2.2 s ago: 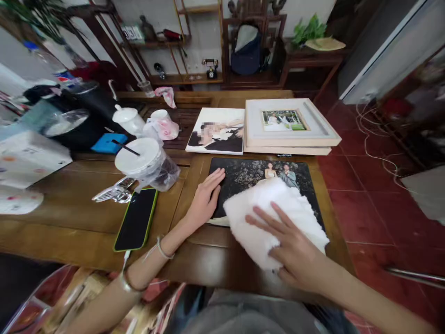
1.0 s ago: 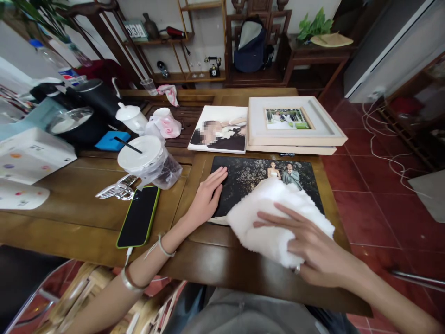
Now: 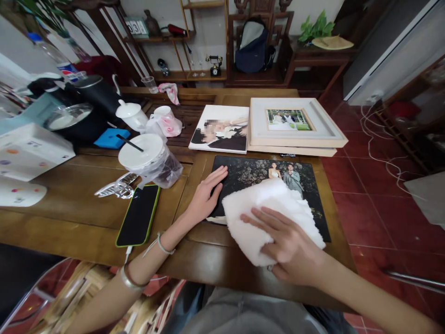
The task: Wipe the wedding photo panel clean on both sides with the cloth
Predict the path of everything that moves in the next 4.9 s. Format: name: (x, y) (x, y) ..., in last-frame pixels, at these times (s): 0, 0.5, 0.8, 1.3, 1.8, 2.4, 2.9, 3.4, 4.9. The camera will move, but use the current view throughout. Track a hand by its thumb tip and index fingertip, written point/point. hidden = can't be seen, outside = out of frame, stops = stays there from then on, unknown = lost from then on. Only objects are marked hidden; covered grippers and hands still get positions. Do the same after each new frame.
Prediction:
white fluffy cloth: (270, 219) (278, 171) (266, 211) (288, 192) (251, 223) (277, 184) (275, 176) (340, 177) (304, 170)
left hand: (223, 184)/(231, 173) (223, 185)/(232, 173) (223, 184)/(233, 173) (223, 184)/(232, 173) (219, 181)/(230, 171) (231, 196)/(240, 183) (230, 194)/(239, 184) (231, 193)/(237, 178) (228, 188)/(236, 175)
right hand: (272, 258)/(263, 256) (260, 183)/(255, 177) (248, 249)/(238, 237) (273, 207)/(266, 200) (249, 272)/(236, 265) (260, 180)/(272, 189) (260, 177)/(270, 185) (329, 184)/(345, 192) (296, 188)/(293, 189)

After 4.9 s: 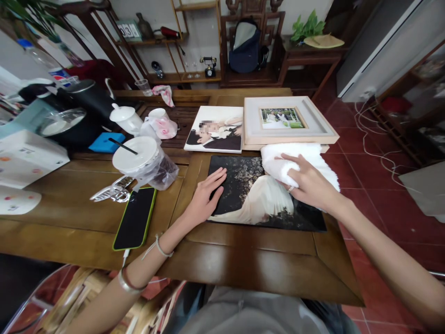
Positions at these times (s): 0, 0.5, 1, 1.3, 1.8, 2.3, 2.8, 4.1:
white fluffy cloth: (298, 167) (307, 237) (292, 167) (293, 182) (282, 209) (284, 174) (277, 228) (270, 183)
right hand: (290, 185)/(288, 186) (312, 279)/(298, 275) (280, 189)/(285, 190) (286, 206)/(281, 206) (285, 241)/(281, 244) (275, 195)/(273, 194) (282, 266)/(272, 265) (264, 205)/(264, 204)

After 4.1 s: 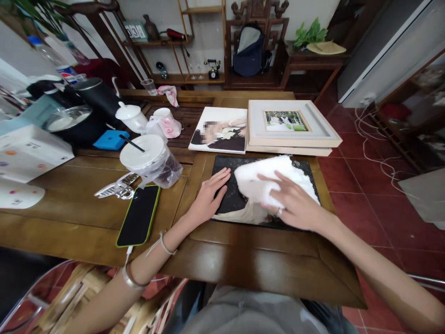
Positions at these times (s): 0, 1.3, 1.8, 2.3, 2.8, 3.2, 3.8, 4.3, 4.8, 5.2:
white fluffy cloth: (275, 184) (276, 171) (270, 219) (284, 176) (256, 206) (287, 193) (258, 169) (323, 182) (308, 164) (302, 233)
right hand: (268, 205)/(268, 205) (263, 184)/(264, 182) (264, 256)/(253, 249) (270, 186)/(274, 189) (256, 244)/(245, 242) (285, 208)/(283, 211) (245, 167)/(246, 174) (320, 186)/(329, 192) (310, 188)/(299, 191) (312, 272)/(296, 276)

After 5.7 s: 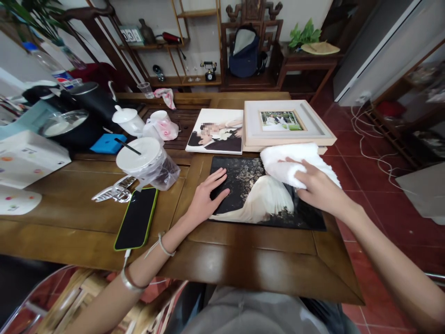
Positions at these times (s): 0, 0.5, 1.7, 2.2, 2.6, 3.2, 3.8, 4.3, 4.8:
white fluffy cloth: (298, 166) (289, 215) (291, 229) (287, 182) (284, 179) (273, 214) (275, 184) (276, 221) (274, 172)
right hand: (302, 189)/(293, 190) (303, 252)/(288, 253) (302, 264)/(286, 266) (288, 191)/(290, 195) (278, 201)/(270, 201) (286, 229)/(285, 229) (274, 206)/(267, 207) (289, 241)/(285, 239) (265, 191)/(258, 190)

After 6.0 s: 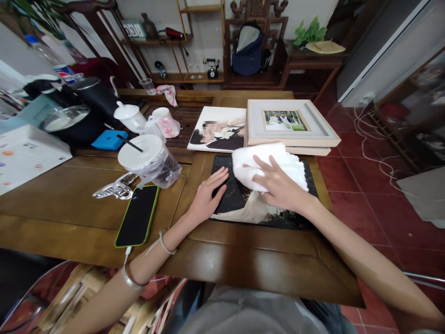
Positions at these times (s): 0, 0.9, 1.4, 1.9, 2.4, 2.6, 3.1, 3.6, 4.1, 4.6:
white fluffy cloth: (270, 169) (280, 176) (267, 199) (269, 188) (271, 177) (256, 193) (276, 218) (241, 167) (309, 178) (343, 154)
left hand: (227, 186)/(233, 174) (227, 186)/(234, 174) (227, 186)/(233, 174) (227, 186)/(233, 174) (224, 184)/(231, 172) (220, 181)/(227, 169) (233, 195)/(235, 177) (233, 195)/(235, 185) (233, 195)/(237, 184) (231, 192)/(234, 178)
right hand: (268, 191)/(253, 187) (278, 192)/(266, 187) (258, 233)/(242, 222) unknown

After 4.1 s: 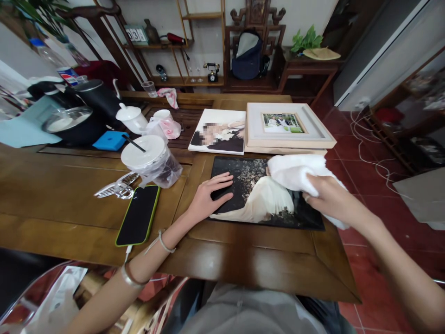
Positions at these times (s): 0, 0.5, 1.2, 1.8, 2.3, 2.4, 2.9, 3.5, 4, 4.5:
white fluffy cloth: (306, 178) (338, 155) (297, 206) (297, 168) (299, 184) (302, 196) (281, 189) (267, 222) (278, 169) (265, 210)
left hand: (233, 194)/(237, 183) (231, 191)/(234, 177) (233, 193)/(233, 175) (232, 192)/(233, 175) (233, 191)/(233, 175) (233, 191)/(233, 175) (232, 192)/(233, 175) (226, 185)/(233, 174) (224, 183)/(232, 173) (223, 182)/(231, 172)
right hand: (308, 193)/(306, 193) (328, 185)/(338, 199) (297, 233)/(293, 235) (289, 189)/(302, 189) (296, 203)/(305, 208) (299, 224)/(305, 228) (284, 212)/(282, 214) (274, 256)/(261, 253) (267, 182)/(264, 178) (270, 244)/(261, 241)

